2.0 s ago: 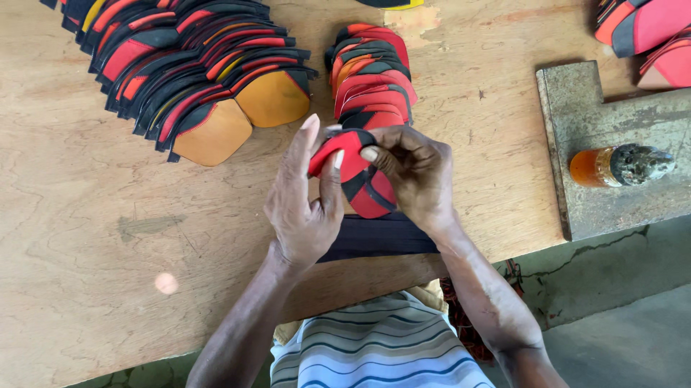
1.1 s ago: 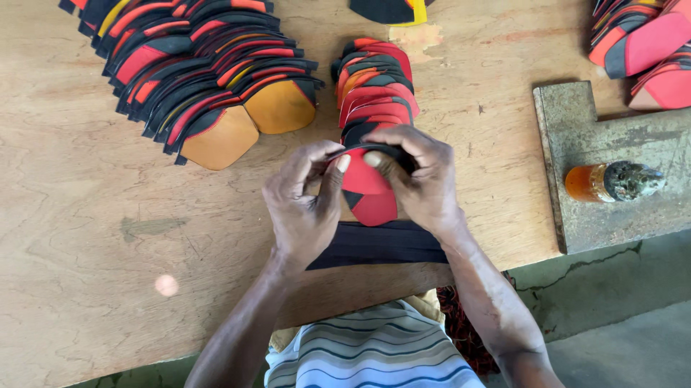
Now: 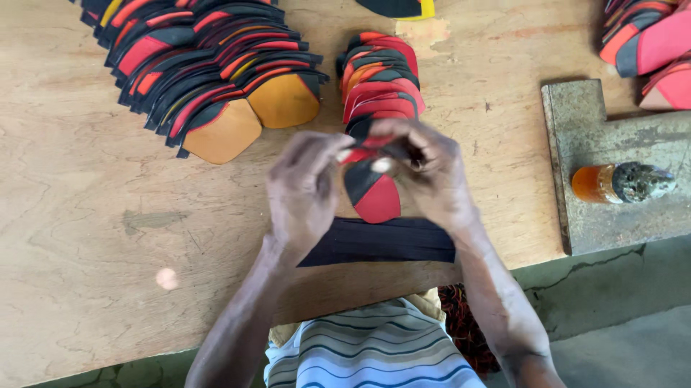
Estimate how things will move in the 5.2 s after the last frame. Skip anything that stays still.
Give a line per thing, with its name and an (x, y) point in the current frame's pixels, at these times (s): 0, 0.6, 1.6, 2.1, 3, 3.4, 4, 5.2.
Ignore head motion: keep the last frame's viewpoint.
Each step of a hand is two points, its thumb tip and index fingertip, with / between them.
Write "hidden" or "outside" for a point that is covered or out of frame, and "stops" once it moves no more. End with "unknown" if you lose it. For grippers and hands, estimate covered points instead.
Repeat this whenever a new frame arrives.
red and black leather piece with black edging strip: (365, 149) (327, 167) (349, 216) (350, 219) (347, 203) (354, 191) (353, 192) (348, 203)
red and black leather piece: (374, 195) (388, 176) (403, 212) (402, 214) (390, 212) (392, 206) (395, 209) (402, 209)
left hand: (331, 153)/(347, 135) (321, 141)/(320, 132) (362, 195)/(367, 184) (362, 202)/(366, 192) (366, 199)/(366, 188) (358, 182)/(367, 157) (357, 185)/(370, 147) (368, 194)/(353, 168)
right hand: (377, 164)/(382, 137) (399, 171)/(393, 153) (382, 201)/(380, 191) (378, 205)/(376, 193) (389, 199)/(375, 184) (371, 196)/(385, 165) (378, 191)/(387, 164) (381, 182)/(379, 177)

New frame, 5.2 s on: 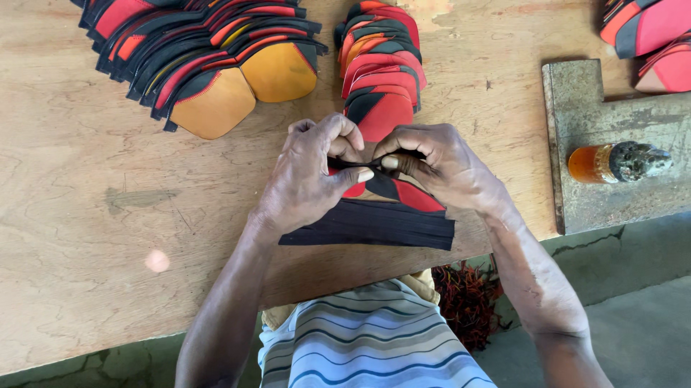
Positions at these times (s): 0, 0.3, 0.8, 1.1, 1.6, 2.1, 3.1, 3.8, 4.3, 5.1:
red and black leather piece with black edging strip: (350, 184) (350, 188) (348, 190) (346, 186) (355, 191) (344, 163) (330, 111) (321, 110) (322, 117) (335, 112)
red and black leather piece: (405, 192) (406, 190) (405, 186) (401, 188) (407, 199) (412, 183) (385, 177) (375, 175) (365, 169) (381, 175)
left hand: (371, 176)/(356, 147) (370, 174)/(364, 147) (371, 171)/(368, 159) (370, 167)/(366, 160) (377, 173)/(364, 166) (353, 152)/(336, 136) (363, 141)/(294, 60) (357, 132)/(281, 63) (357, 144)/(335, 92) (359, 133)/(324, 70)
right hand: (383, 164)/(381, 158) (386, 164)/(384, 158) (392, 162)/(385, 157) (392, 162)/(382, 156) (390, 170)/(393, 163) (405, 154)/(405, 153) (382, 147)/(388, 139) (376, 146)/(375, 140) (368, 154)/(373, 144) (385, 154)/(388, 140)

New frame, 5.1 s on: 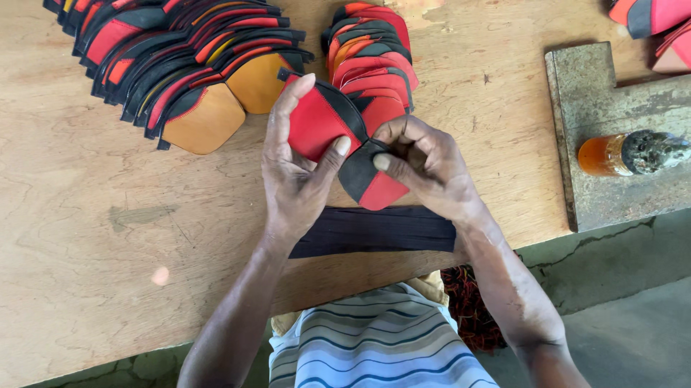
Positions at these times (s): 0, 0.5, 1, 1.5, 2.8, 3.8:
red and black leather piece with black edging strip: (321, 121) (316, 123) (314, 96) (326, 107) (324, 165) (339, 197)
red and black leather piece: (375, 180) (356, 194) (363, 163) (370, 155) (386, 174) (392, 199)
left hand: (347, 140)/(306, 79) (358, 147)/(312, 98) (344, 140)/(335, 110) (354, 152)/(278, 77) (331, 147)/(326, 133) (360, 182)/(355, 172)
right hand: (378, 159)/(380, 144) (372, 171)/(377, 156) (386, 148)/(406, 127) (366, 169)/(389, 128) (381, 195)/(387, 154) (385, 204)/(380, 191)

